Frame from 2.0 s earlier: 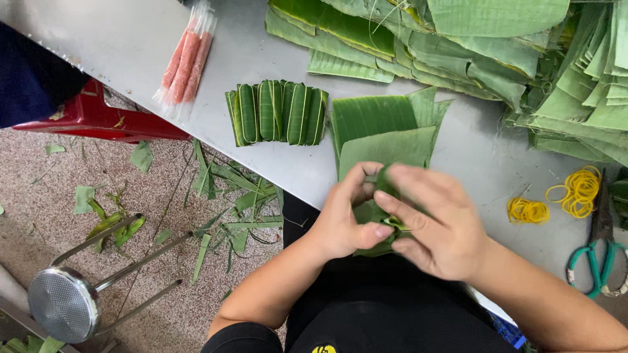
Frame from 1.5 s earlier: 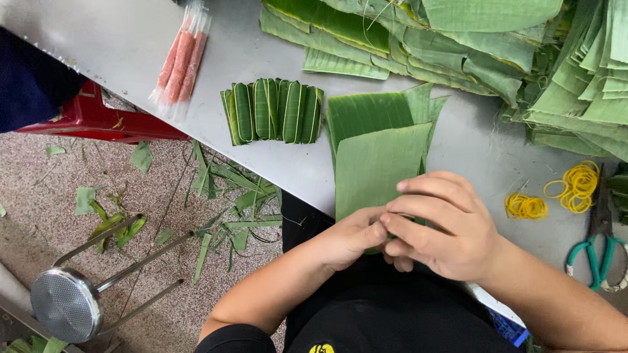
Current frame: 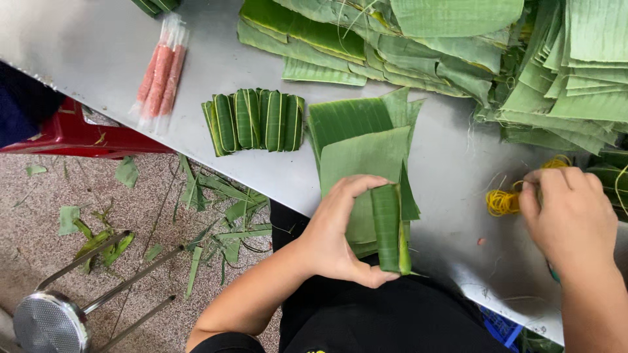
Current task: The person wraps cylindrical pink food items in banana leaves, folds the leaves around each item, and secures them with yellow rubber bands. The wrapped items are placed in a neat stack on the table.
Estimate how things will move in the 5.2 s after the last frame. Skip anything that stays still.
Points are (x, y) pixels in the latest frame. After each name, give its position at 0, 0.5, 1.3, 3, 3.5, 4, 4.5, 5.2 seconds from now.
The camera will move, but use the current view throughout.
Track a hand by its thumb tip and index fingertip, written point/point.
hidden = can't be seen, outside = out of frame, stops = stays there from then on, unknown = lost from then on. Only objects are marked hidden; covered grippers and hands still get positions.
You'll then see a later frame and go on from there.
banana leaf roll: (390, 228) (354, 250) (301, 175) (254, 120) (238, 125) stops
yellow rubber band: hidden (397, 195) (359, 209) hidden hidden hidden hidden hidden
bunch of large banana leaves: (456, 17) (456, 17) (456, 17) hidden hidden (405, 37) (350, 122) (398, 136)
left hand: (389, 271)/(377, 183) (365, 288)/(362, 196) (345, 205)/(326, 146) (271, 167)/(272, 129) (314, 165)/(316, 134) (328, 145)/(341, 110) (315, 138)/(321, 116) (296, 185)/(329, 148)
right hand: (523, 186)/(531, 187) (407, 199)/(400, 208) (403, 268)/(391, 258) unknown

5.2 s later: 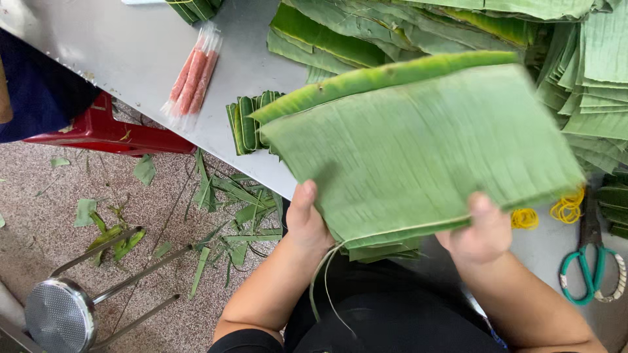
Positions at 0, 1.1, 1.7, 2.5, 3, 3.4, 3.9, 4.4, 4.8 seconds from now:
bunch of large banana leaves: (417, 147) (408, 161) (418, 185) (523, 16) stops
bunch of torn banana leaf strips: hidden (268, 131) (230, 149) (251, 152) (269, 163) (323, 166) (358, 214) (384, 242) (402, 176)
left hand: (314, 189)/(346, 156) (318, 191)/(296, 165) (249, 157)/(280, 149) (258, 142)/(262, 117) (293, 160)/(310, 129) (336, 180)/(354, 153) (328, 183)/(359, 178) (391, 256)/(390, 249) (372, 265)/(379, 232)
right hand: (467, 193)/(451, 167) (405, 224)/(395, 198) (424, 221)/(403, 230) (467, 165)/(452, 147) (344, 167)/(346, 156) outside (369, 233)/(343, 220) (384, 237)/(415, 234) (414, 196)/(407, 176)

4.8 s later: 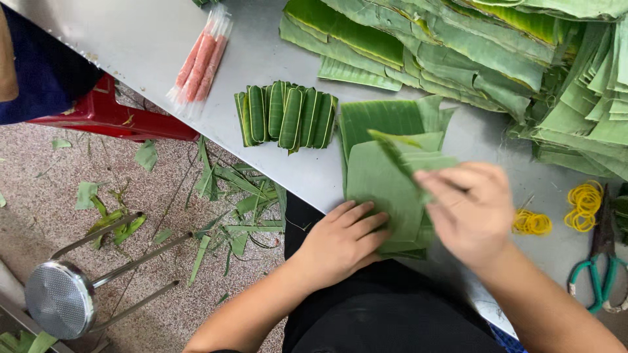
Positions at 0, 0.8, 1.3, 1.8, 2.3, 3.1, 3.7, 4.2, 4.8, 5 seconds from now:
bunch of torn banana leaf strips: (412, 172) (379, 189) (380, 187) (384, 190) (385, 184) (377, 161) (375, 199) (385, 193) hidden hidden
pink sausage in plastic sleeve: hidden (208, 52) (364, 202) (384, 201) (389, 197) hidden hidden hidden hidden hidden
banana leaf wrapper sheet: (381, 191) (381, 191) (381, 191) (381, 191) (381, 191) (381, 191) (398, 171) (403, 176) (396, 175) (397, 169)
left hand: (376, 261)/(384, 228) (210, 69)/(196, 43) (354, 202)/(360, 182) (361, 200)/(352, 199) (386, 209)/(387, 186) (376, 196)/(383, 181) (376, 237)/(386, 222) (380, 185)/(383, 170) (379, 184)/(381, 170) (381, 189)/(384, 172)
right hand: (423, 193)/(417, 172) (376, 220)/(369, 200) (401, 219)/(394, 195) (413, 208)/(424, 215) (402, 209)/(401, 193) (398, 177)/(392, 160) (396, 217)/(391, 198) (391, 213)/(392, 189) (392, 190)/(395, 175) (396, 190)/(392, 168)

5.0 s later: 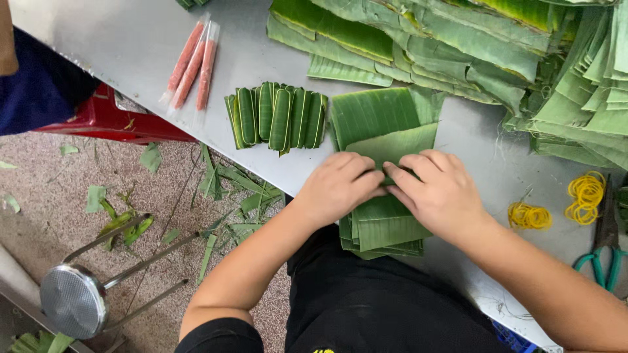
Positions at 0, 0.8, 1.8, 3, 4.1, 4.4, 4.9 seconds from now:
banana leaf wrapper sheet: (385, 167) (374, 156) (390, 198) (402, 235) (403, 221) (406, 229) (387, 221)
yellow rubber band: hidden hidden hidden hidden hidden (514, 168) (393, 201)
small bunch of yellow rubber bands: (530, 216) (530, 216) (530, 216) (530, 216) (483, 165) stops
left hand: (375, 186)/(378, 169) (384, 170)/(370, 138) (393, 230)/(386, 180) (390, 259)/(416, 205) (404, 260)/(395, 181) (402, 271)/(394, 187) (380, 257)/(373, 182)
right hand: (390, 187)/(386, 165) (400, 172)/(396, 128) (396, 223)/(391, 184) (420, 210)/(408, 206) (488, 174)/(499, 167) (513, 171)/(521, 171) (413, 213)/(401, 219)

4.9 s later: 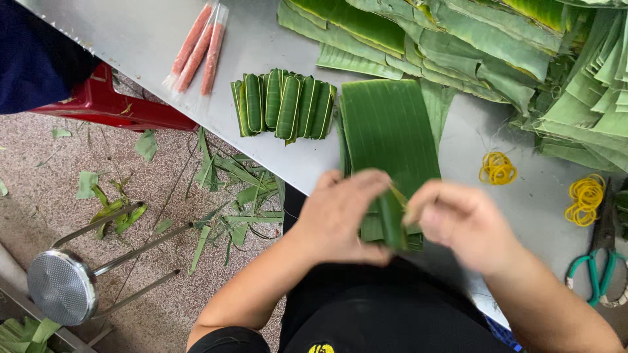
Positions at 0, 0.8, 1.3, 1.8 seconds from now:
banana leaf wrapper sheet: (392, 218) (361, 209) (380, 204) (358, 251)
yellow rubber band: (399, 198) (404, 183) (392, 204) (370, 253)
left hand: (384, 254)/(381, 177) (383, 228)/(340, 182) (398, 237)/(371, 159) (350, 294)/(372, 204)
right hand: (420, 210)/(407, 216) (430, 192)/(389, 162) (391, 247)/(381, 192) (393, 225)/(390, 201)

